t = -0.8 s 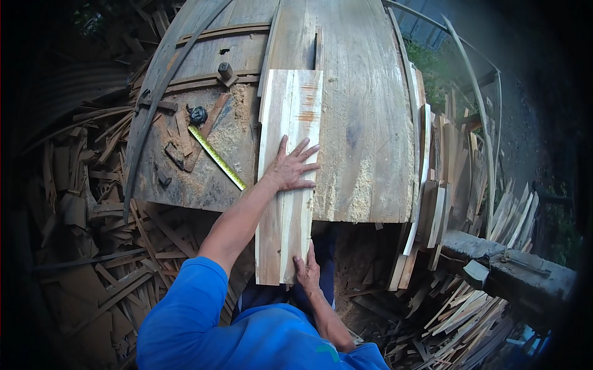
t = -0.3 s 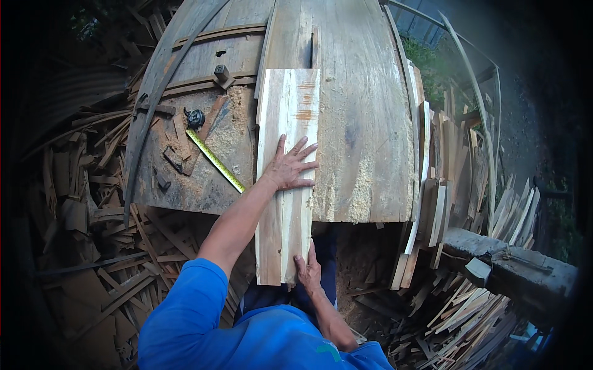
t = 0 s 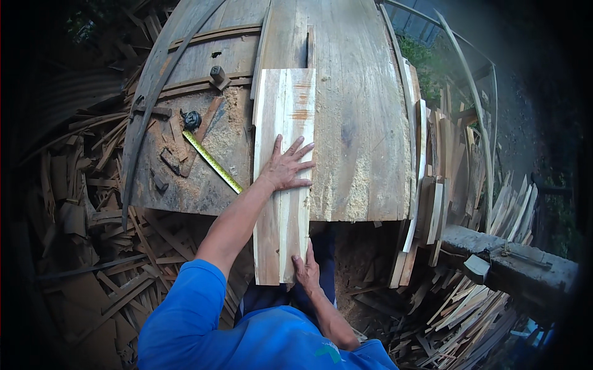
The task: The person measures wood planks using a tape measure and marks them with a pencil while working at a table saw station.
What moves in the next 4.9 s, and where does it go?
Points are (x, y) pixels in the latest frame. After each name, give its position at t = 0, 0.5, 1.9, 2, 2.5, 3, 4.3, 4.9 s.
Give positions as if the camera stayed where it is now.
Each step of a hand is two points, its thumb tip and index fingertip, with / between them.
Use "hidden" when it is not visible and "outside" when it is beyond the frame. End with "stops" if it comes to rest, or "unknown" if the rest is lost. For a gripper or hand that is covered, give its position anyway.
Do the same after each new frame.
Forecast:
wide pale wooden plank: (284, 174) (321, 194) stops
yellow measuring tape strip: (212, 163) (212, 163) (209, 150) (203, 151) (229, 185) (260, 180) stops
right hand: (296, 256)/(310, 240) (364, 303)/(373, 298) (234, 173)/(239, 163) (230, 167)/(235, 161) (258, 160)/(256, 158) (269, 137)/(271, 121) (263, 142)/(261, 133) (265, 141)/(262, 135)

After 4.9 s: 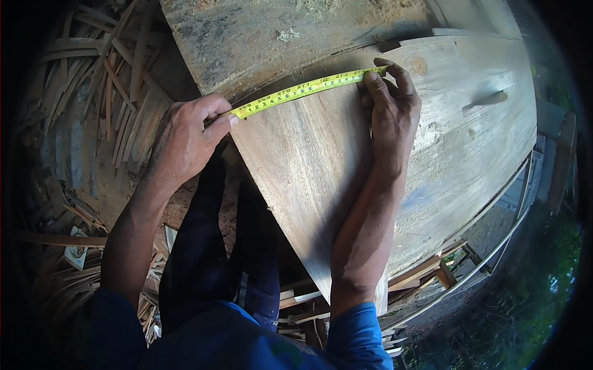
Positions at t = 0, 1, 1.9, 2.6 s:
yellow measuring tape strip: (304, 89) (303, 88) (305, 87) (307, 35)
left hand: (232, 118)/(223, 119) (241, 112)/(231, 117) (240, 111)/(231, 115) (242, 69)/(234, 69)
right hand: (370, 72)/(375, 62) (373, 71)/(379, 62) (376, 70)/(381, 60) (391, 80)/(407, 63)

